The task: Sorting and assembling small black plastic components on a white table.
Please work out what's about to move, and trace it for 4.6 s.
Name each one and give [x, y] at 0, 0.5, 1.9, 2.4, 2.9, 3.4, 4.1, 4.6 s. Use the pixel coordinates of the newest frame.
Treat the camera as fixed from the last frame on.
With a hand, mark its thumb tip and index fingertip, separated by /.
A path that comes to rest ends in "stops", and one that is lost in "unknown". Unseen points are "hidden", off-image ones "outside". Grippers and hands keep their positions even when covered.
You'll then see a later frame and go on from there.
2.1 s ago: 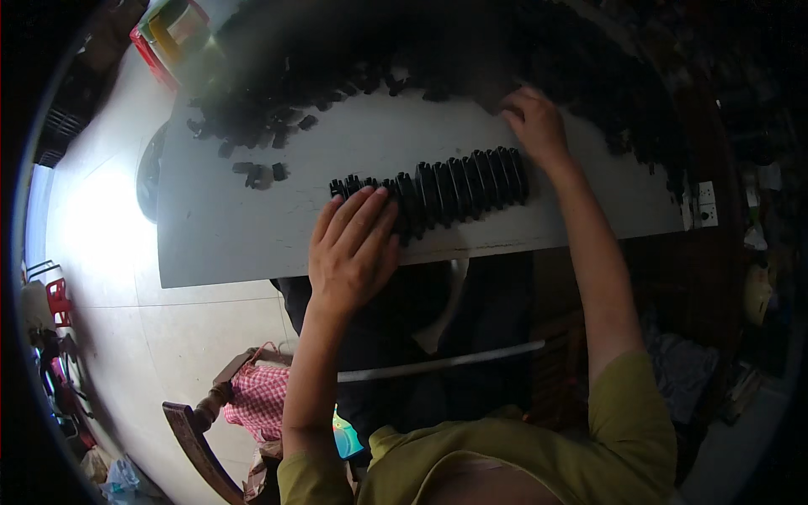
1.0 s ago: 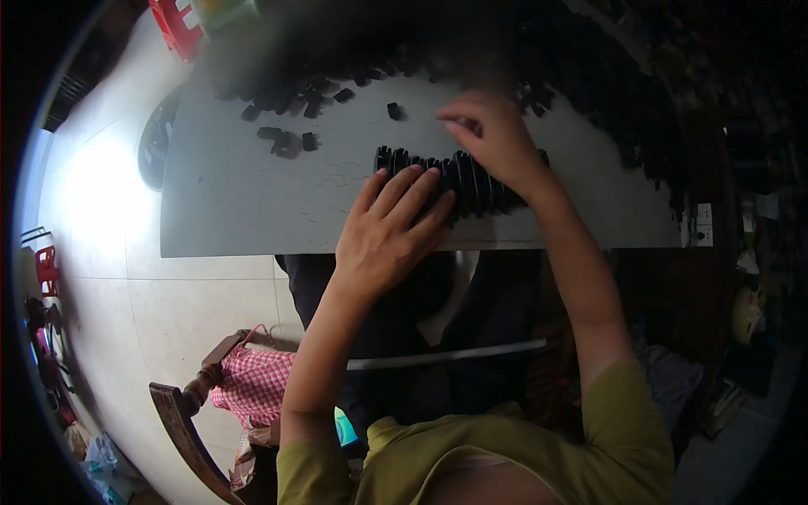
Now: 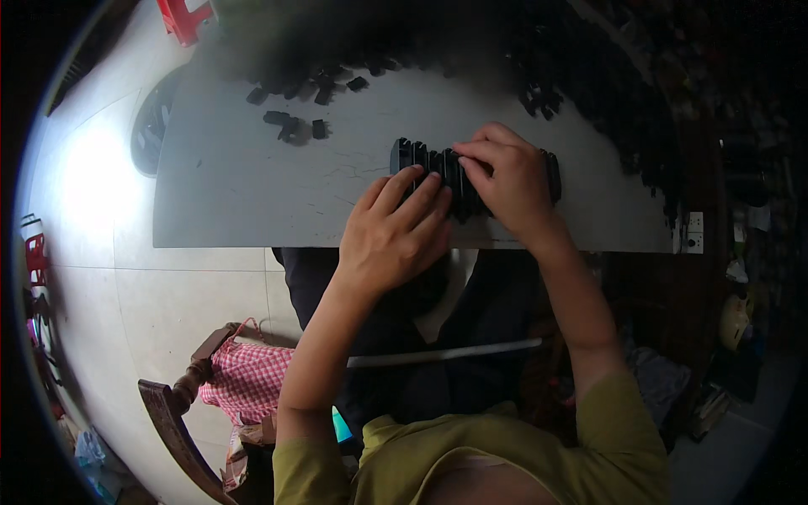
small black plastic cap: hidden hidden [358, 83] [358, 83] [358, 83] [357, 81] [453, 140] [420, 145]
left hand: [437, 222]/[445, 190] [440, 221]/[448, 193] [438, 220]/[456, 190] [439, 222]/[448, 192] [436, 222]/[443, 201] [440, 221]/[451, 189] [430, 216]/[431, 195] [433, 215]/[430, 197]
right hand: [468, 157]/[457, 141] [460, 166]/[465, 166] [430, 66]/[429, 59] [455, 154]/[452, 145] [447, 181]/[445, 173] [359, 85]/[360, 80] [455, 145]/[444, 128] [431, 151]/[426, 136]

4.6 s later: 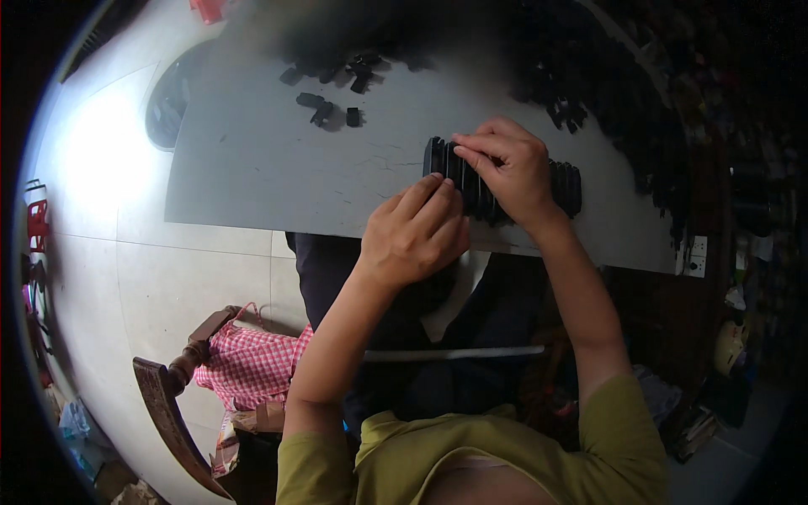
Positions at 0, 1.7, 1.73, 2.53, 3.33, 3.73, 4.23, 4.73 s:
long white rod: [451, 355] [451, 355] [451, 355] [430, 355] [482, 279] [543, 268] [529, 262] [483, 270]
long black plastic piece: [432, 157] [432, 157] [432, 157] [405, 178] [393, 221] [381, 253] hidden hidden
long black plastic piece: hidden hidden hidden [447, 174] [447, 174] [447, 174] [412, 210] [407, 217]
left hand: [456, 215]/[456, 197] [450, 210]/[447, 198] [449, 209]/[447, 197] [393, 184]/[398, 144] [386, 228]/[382, 210] [397, 238]/[395, 215] [410, 224]/[404, 215] [404, 228]/[401, 221]
right hand: [459, 151]/[457, 136] [452, 147]/[452, 143] [452, 151]/[451, 148] [433, 358]/[438, 349] [479, 328]/[492, 281] [525, 310]/[552, 259] [509, 312]/[533, 264] [485, 305]/[482, 258]

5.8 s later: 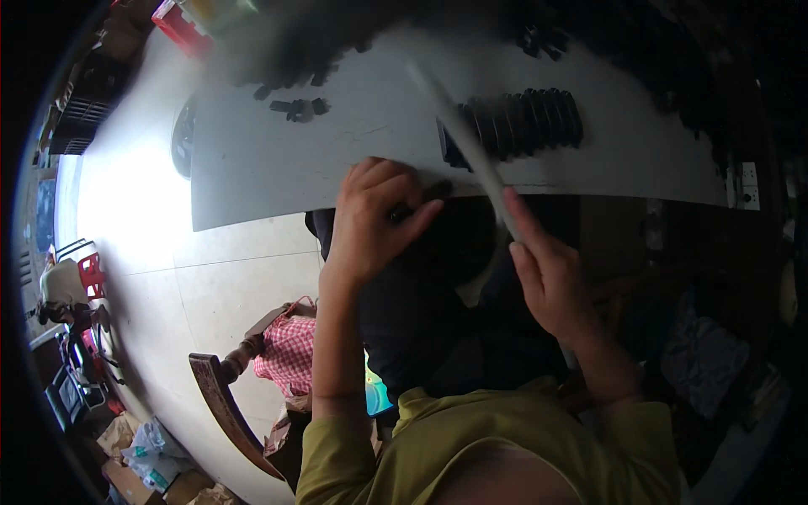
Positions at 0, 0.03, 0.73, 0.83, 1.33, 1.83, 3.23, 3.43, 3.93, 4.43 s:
long white rod: [499, 196] [505, 190] [505, 192] [524, 189] [522, 192] [561, 184] [560, 201] [533, 226] [599, 213] [551, 224]
long black plastic piece: [448, 141] [448, 141] [432, 184] hidden hidden hidden hidden hidden hidden hidden
long black plastic piece: [469, 137] [469, 137] [469, 137] [469, 137] [450, 157] hidden hidden hidden hidden hidden
long black plastic piece: hidden hidden hidden hidden hidden hidden [511, 125] [511, 125] [504, 123] [487, 164]
left hand: [422, 193]/[412, 184] [429, 197]/[421, 186] [434, 192]/[426, 176] [450, 187]/[442, 164] [446, 182]/[443, 173] [489, 171]/[489, 143] [459, 188]/[457, 176] [462, 186]/[463, 175] [516, 153]/[512, 129] [483, 182]/[484, 168]
right hand: [509, 244]/[506, 189] [516, 245]/[517, 188] [513, 237]/[515, 182] [527, 233]/[534, 176] [530, 238]/[540, 182] [558, 222]/[567, 161] [563, 265]/[584, 211] [546, 266]/[537, 224] [592, 259]/[605, 205] [547, 258]/[546, 208]

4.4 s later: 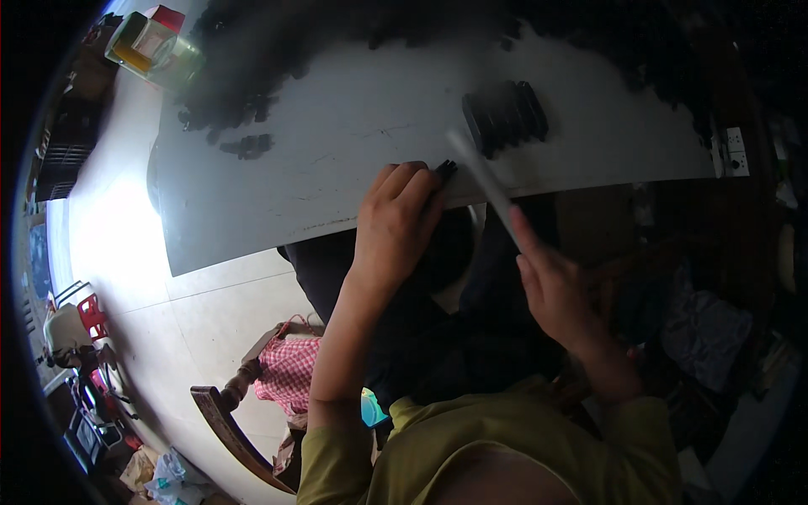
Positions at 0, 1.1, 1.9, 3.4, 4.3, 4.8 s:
long white rod: [518, 227] [535, 223] [572, 224] [570, 216] [577, 193] [583, 187]
long black plastic piece: [477, 124] [459, 166] hidden hidden hidden hidden
long black plastic piece: hidden hidden hidden [513, 111] [506, 130] [509, 128]
long black plastic piece: hidden hidden hidden [532, 112] [532, 112] [501, 110]
left hand: [439, 194]/[437, 181] [456, 185]/[454, 174] [497, 146]/[489, 127] [470, 195]/[468, 181] [496, 171]/[497, 158] [504, 162]/[513, 134]
right hand: [518, 262]/[510, 213] [533, 254]/[535, 201] [567, 247]/[578, 193] [566, 239]/[576, 187] [570, 216]/[582, 160] [574, 187]/[572, 142]

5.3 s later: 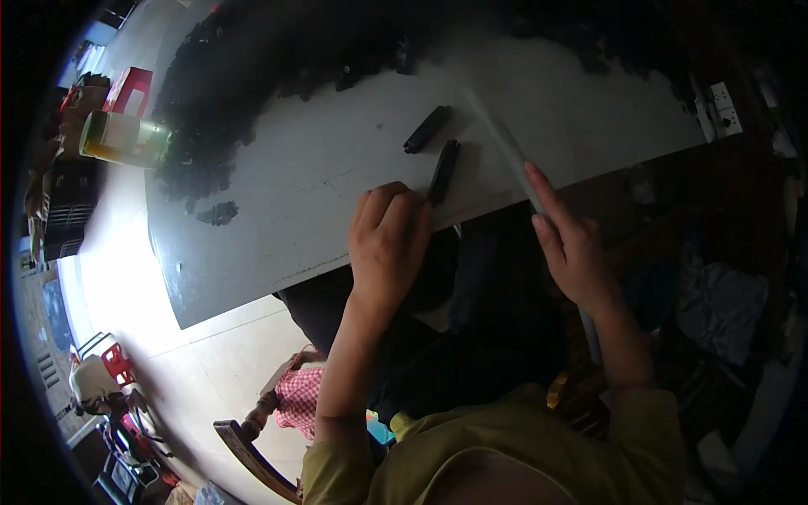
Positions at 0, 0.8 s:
long white rod: [537, 199] [499, 207]
right hand: [536, 218]/[534, 161] [498, 217]/[471, 169]

